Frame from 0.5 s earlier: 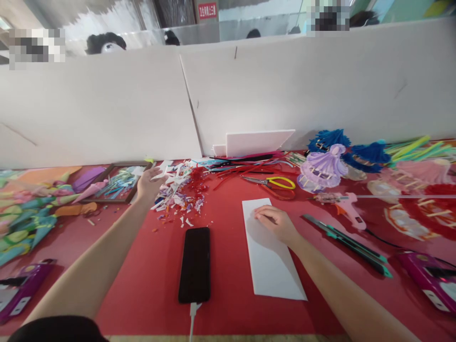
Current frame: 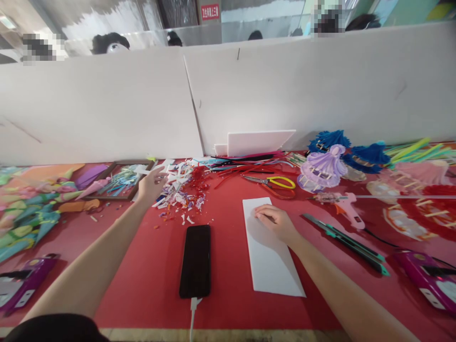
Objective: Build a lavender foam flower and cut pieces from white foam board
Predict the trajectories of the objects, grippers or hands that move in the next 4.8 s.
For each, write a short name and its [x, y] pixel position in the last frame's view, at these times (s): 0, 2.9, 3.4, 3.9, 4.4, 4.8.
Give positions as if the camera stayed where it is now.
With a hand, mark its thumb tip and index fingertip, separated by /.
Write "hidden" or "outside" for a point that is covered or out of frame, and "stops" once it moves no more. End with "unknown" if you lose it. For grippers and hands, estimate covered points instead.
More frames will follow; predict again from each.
white foam board: [271, 250] [271, 250] [271, 250] [280, 256] [275, 260] [266, 246]
small wooden stick: hidden hidden hidden hidden [270, 210] [284, 217]
right hand: [256, 215]/[255, 215] [236, 219]/[233, 212] [252, 213]/[250, 210] [268, 209]/[267, 204] [272, 212]/[272, 209] [290, 220]/[285, 218]

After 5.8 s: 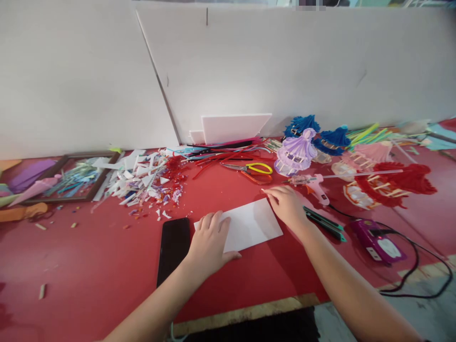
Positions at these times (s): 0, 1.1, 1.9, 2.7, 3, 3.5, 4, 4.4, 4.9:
white foam board: [239, 228] [248, 224] stops
black and green utility knife: [319, 220] [257, 240] [257, 241] [256, 241] [255, 240] [256, 242] [256, 242] [256, 242] [258, 247]
left hand: [240, 257]/[230, 221] [239, 248]/[239, 221] [232, 246]/[239, 219] [234, 249]/[240, 219] [235, 250]/[239, 218] [236, 252]/[240, 218] [236, 253]/[240, 219] [238, 251]/[240, 216] [240, 249]/[240, 218]
right hand: [270, 194]/[263, 192] [257, 241]/[245, 216] [256, 239]/[243, 217] [255, 238]/[242, 216] [254, 236]/[241, 214] [254, 236]/[241, 215] [252, 236]/[241, 216] [254, 240]/[243, 218] [259, 249]/[247, 225]

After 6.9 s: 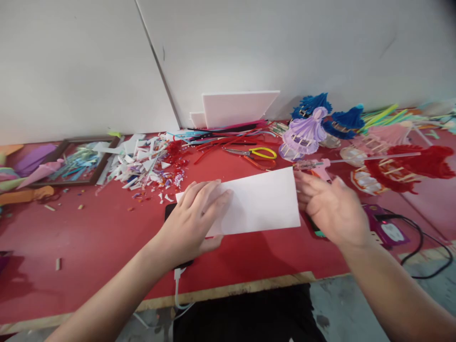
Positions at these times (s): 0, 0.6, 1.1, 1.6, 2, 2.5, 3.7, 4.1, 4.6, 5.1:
white foam board: [242, 205] [249, 221] [251, 212] [228, 212] [245, 211] [250, 235] [240, 204] [237, 202] stops
black and green utility knife: [313, 223] [313, 223] [313, 223] [309, 209] [310, 213] [271, 236] [269, 217] [265, 215] [261, 210] [261, 210]
left hand: [217, 230]/[229, 195] [228, 246]/[241, 196] [244, 251]/[236, 195] [210, 207]/[239, 207] [230, 204]/[240, 203] [235, 219]/[238, 205] [222, 210]/[229, 200] [232, 218]/[229, 198] stops
right hand: [319, 180]/[291, 179] [289, 189]/[282, 193] [297, 182]/[271, 190] [298, 200]/[303, 188] [293, 208]/[284, 198] [270, 239]/[252, 227] [264, 216]/[250, 209] [260, 215]/[246, 207] [252, 212]/[239, 206] [251, 212]/[238, 205]

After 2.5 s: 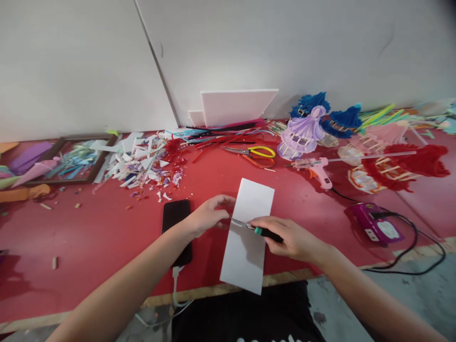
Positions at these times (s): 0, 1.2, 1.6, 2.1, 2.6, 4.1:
white foam board: [248, 233] [238, 202] [235, 201] stops
black and green utility knife: [269, 234] [267, 215] [263, 213] [259, 208] stops
left hand: [233, 217]/[237, 204] [221, 208]/[227, 198] [230, 216]/[227, 197] [228, 217]/[229, 196] [228, 216]/[228, 197] [230, 216]/[228, 192]
right hand: [268, 237]/[250, 226] [262, 215]/[248, 208] [258, 214]/[244, 206] [251, 211]/[237, 204] stops

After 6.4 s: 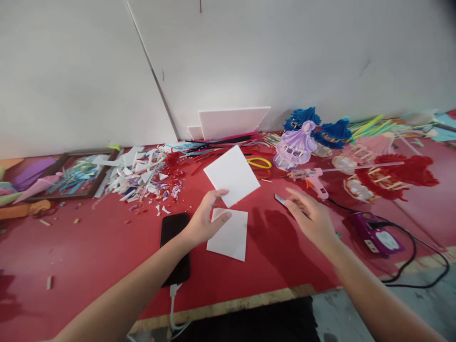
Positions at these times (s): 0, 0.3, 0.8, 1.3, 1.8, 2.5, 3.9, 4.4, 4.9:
white foam board: [232, 176] [253, 189] [266, 207] [251, 209] [246, 209] [241, 227] [239, 237] [237, 241] [236, 244]
white foam board piece: [229, 235] [234, 238] [219, 201] [179, 129] [182, 131] stops
small wooden stick: [266, 181] [266, 181] [266, 181] [266, 181] [266, 181] [266, 181] hidden [234, 210] [230, 218]
left hand: [229, 213]/[229, 194] [237, 266]/[242, 213] [218, 215]/[221, 179] [184, 136]/[179, 122] [184, 134]/[180, 125] [226, 188]/[217, 182] [247, 250]/[245, 233] [242, 253]/[243, 241] [242, 252]/[247, 233]
right hand: [283, 201]/[278, 192] [267, 194]/[262, 191] [278, 211]/[274, 201] [267, 210]/[262, 200] [265, 208]/[261, 199] [241, 197]/[240, 195] [237, 215]/[235, 216] [241, 208]/[240, 212] [237, 217]/[236, 219]

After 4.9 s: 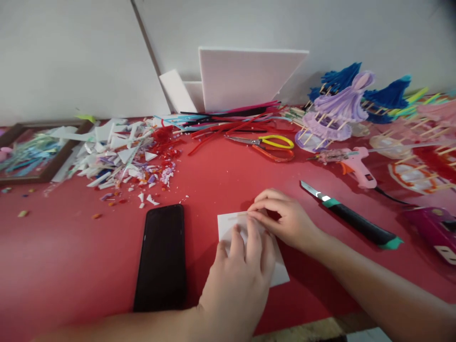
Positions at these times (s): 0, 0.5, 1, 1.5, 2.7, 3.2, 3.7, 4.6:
black and green utility knife: [351, 218] [351, 218] [351, 218] [351, 218] [351, 218] [347, 208] [333, 195] [308, 172]
left hand: [260, 262]/[266, 235] [258, 262]/[258, 234] [257, 263]/[257, 235] [263, 265]/[258, 237] [265, 269]/[256, 238] [266, 284]/[257, 238] [268, 282]/[258, 238] [261, 263]/[257, 239]
right hand: [253, 212]/[250, 214] [247, 216]/[244, 220] [247, 215]/[243, 219] [248, 214]/[242, 218] [315, 191]/[321, 174] [339, 189]/[337, 175] unknown

